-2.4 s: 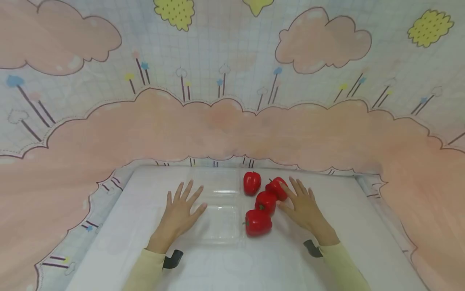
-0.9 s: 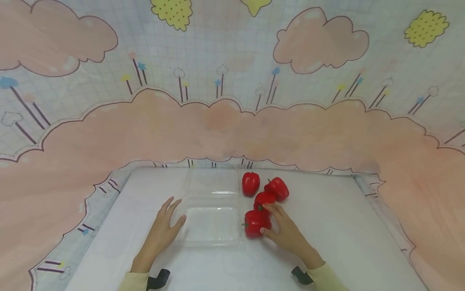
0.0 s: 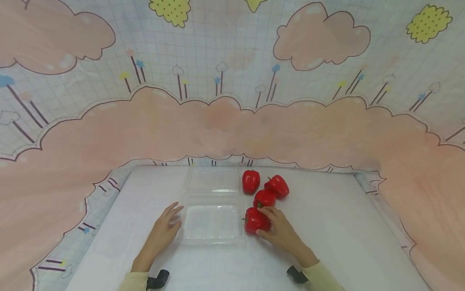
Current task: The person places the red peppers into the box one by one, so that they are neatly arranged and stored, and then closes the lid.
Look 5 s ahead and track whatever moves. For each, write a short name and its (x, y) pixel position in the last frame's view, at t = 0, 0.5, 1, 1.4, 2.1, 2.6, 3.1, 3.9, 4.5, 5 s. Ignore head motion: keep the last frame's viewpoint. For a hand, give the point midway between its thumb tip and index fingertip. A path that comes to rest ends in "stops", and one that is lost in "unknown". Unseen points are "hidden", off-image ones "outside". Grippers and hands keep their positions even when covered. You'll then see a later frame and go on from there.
red bell pepper: (257, 221) (257, 220) (258, 218) (261, 218) (259, 211) (247, 213) (235, 213) (217, 213) (209, 211) (202, 211)
right hand: (252, 222) (252, 222) (254, 219) (256, 218) (255, 213) (243, 214) (231, 214) (212, 212) (205, 209) (197, 210)

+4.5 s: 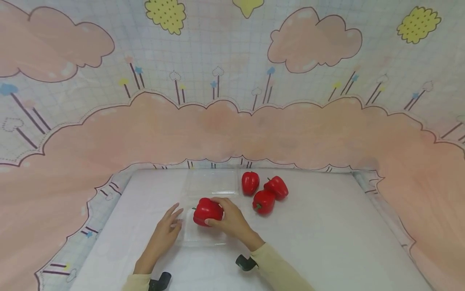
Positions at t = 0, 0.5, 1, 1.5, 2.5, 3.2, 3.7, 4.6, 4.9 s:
red bell pepper: (208, 213) (201, 213) (200, 213) (198, 213) (200, 210) stops
right hand: (204, 211) (196, 212) (195, 211) (193, 212) (197, 209) (201, 204) (215, 199) (246, 194) (258, 188)

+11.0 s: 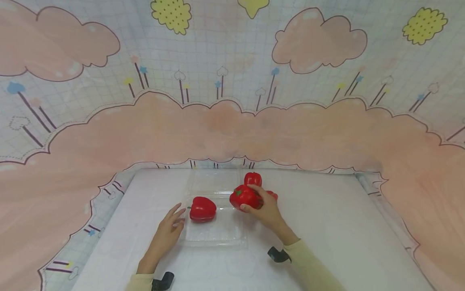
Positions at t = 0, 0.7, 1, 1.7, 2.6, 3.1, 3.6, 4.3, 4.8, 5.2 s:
red bell pepper: (246, 198) (234, 206) (231, 208) (229, 208) stops
right hand: (240, 196) (227, 205) (224, 207) (220, 208) (217, 210) (220, 208) (221, 208) (225, 205) (235, 197) (245, 191)

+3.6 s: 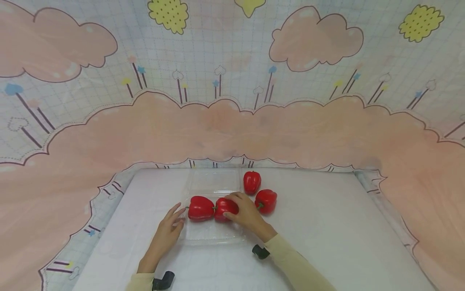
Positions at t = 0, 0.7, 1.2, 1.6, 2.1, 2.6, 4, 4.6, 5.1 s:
right hand: (220, 207) (224, 204) (234, 195) (244, 190) (255, 189) (258, 194) (256, 202) (259, 198) (262, 194)

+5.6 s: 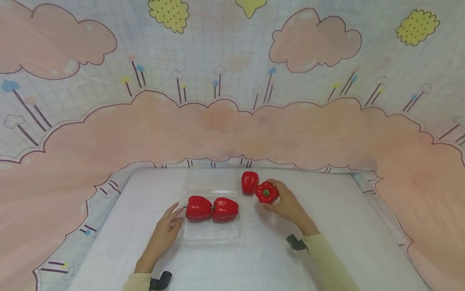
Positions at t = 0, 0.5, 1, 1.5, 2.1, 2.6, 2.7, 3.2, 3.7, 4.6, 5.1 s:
red bell pepper: (267, 192) (264, 193) (254, 196) (246, 199) (232, 210) (221, 218) (218, 218) (211, 220) (205, 223) (201, 225) (201, 226)
right hand: (260, 193) (256, 192) (247, 196) (241, 200) (227, 209) (215, 217) (213, 217) (206, 218) (202, 222) stops

